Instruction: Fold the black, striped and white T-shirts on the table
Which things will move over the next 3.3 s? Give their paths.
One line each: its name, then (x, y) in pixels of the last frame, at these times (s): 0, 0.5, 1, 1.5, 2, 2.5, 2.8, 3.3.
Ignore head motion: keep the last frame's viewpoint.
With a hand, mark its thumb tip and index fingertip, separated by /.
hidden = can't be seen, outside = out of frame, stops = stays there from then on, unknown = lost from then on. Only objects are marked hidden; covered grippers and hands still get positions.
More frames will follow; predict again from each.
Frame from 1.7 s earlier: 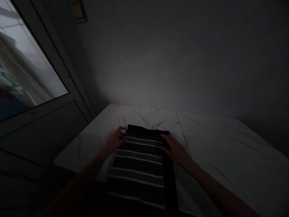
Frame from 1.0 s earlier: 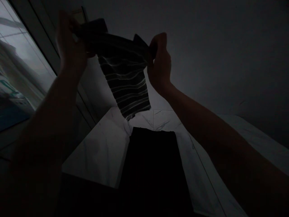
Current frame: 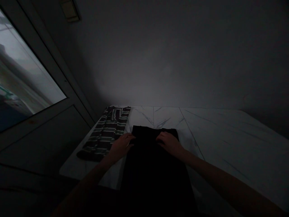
black T-shirt: (156, 169) (158, 167) (101, 75) (106, 136) (106, 140) (106, 140) (106, 140) hidden
black T-shirt: hidden hidden (159, 171) (159, 171) (157, 168) (137, 90) (103, 84) (113, 134)
left hand: (132, 144)/(135, 139) (124, 149)/(132, 144) (81, 66)/(80, 64) (101, 159)/(104, 158) (138, 140)/(140, 136) (96, 48)/(91, 48) (72, 73)/(72, 70) (94, 150)/(94, 151)
right hand: (159, 143)/(156, 141) (164, 152)/(160, 144) (125, 87)/(118, 82) (148, 164)/(143, 163) (166, 144)/(165, 141) (151, 72)/(151, 67) (123, 92)/(121, 88) (137, 160)/(134, 158)

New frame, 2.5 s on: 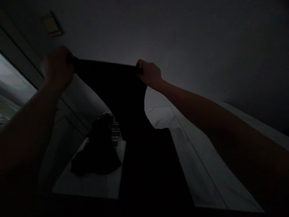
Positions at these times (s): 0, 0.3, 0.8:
black T-shirt: (122, 96) (87, 96) (106, 141)
left hand: (79, 61)/(74, 61) (57, 87)/(58, 83) (88, 161)/(89, 161)
right hand: (136, 78)/(136, 73) (111, 99)/(109, 95) (133, 165)/(130, 163)

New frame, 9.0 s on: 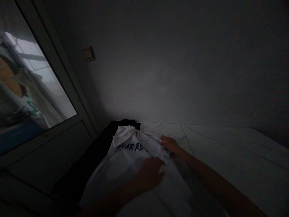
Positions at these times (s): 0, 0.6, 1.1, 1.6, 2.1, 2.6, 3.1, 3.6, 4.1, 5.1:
white T-shirt with lettering: (133, 175) (181, 197) (178, 209) (179, 208) (182, 172) (177, 167) (178, 169) (182, 169) (187, 170) (187, 174)
left hand: (162, 173)/(164, 163) (130, 156)/(130, 153) (153, 146)/(152, 141) (164, 145)/(163, 145) (173, 136)/(170, 135) (158, 137)/(166, 140) (167, 140)/(173, 138) (168, 133)/(168, 134) (171, 142)/(175, 140) (174, 141)/(178, 140)
right hand: (161, 142)/(161, 141) (245, 175)/(240, 169) (195, 151)/(193, 148) (191, 149)/(190, 145) (182, 136)/(179, 135) (183, 139)/(180, 132) (181, 139)/(178, 140) (190, 138)/(189, 136) (201, 139)/(198, 141) (194, 144)/(196, 148)

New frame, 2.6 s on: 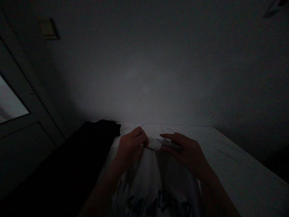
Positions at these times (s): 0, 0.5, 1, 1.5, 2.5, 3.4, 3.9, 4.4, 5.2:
white T-shirt with lettering: (156, 187) (155, 185) (159, 185) (165, 185) (161, 190) (178, 65) hidden (143, 158) (144, 157)
left hand: (136, 143)/(145, 147) (147, 146)/(153, 143) (148, 137)/(148, 138) (151, 147)/(155, 144) (153, 148)/(158, 146) (97, 9)/(94, 21) unknown
right hand: (163, 145)/(161, 137) (160, 144)/(158, 145) (171, 143)/(170, 141) (180, 144)/(178, 147) (174, 149)/(175, 154) (236, 20)/(236, 29) unknown

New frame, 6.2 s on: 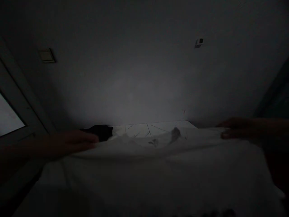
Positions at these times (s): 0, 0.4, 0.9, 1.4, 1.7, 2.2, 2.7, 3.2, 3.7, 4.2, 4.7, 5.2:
white T-shirt with lettering: (154, 184) (140, 166) (141, 154) (141, 155) (142, 156) (141, 156) (141, 156) (142, 166) (142, 166) (142, 166) (146, 165) (146, 166)
left hand: (91, 137)/(91, 140) (114, 122)/(113, 125) (121, 128)/(122, 127) (125, 127)/(127, 126) (131, 132)/(131, 128) (125, 126)/(126, 126) (126, 124)/(126, 124) (121, 136)/(123, 133) (117, 161)/(118, 153) (133, 189)/(133, 174) (94, 201)/(87, 207) (100, 195)/(100, 187)
right hand: (212, 129)/(212, 130) (164, 122)/(169, 124) (157, 126)/(160, 127) (156, 125)/(156, 124) (151, 131)/(151, 127) (154, 124)/(153, 123) (153, 122)/(153, 122) (161, 133)/(161, 129) (167, 154)/(165, 147) (146, 188)/(144, 173) (201, 188)/(206, 186) (199, 185)/(197, 179)

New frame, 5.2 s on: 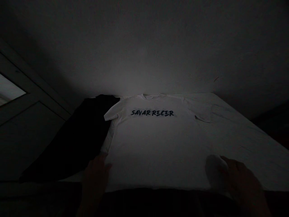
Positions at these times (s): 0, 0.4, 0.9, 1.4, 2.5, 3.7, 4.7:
white T-shirt with lettering: (154, 137) (152, 132) (152, 132) (149, 125) (147, 129) (152, 126) (152, 132)
left hand: (111, 163)/(111, 155) (151, 126)/(152, 119) (133, 108)/(134, 103) (185, 112)/(187, 107) (112, 104)/(110, 104) (119, 107)/(118, 105) (119, 106)/(121, 102)
right hand: (218, 165)/(214, 157) (151, 128)/(150, 121) (172, 103)/(172, 99) (206, 103)/(204, 101) (149, 102)/(148, 99) (123, 107)/(124, 101) (132, 108)/(132, 104)

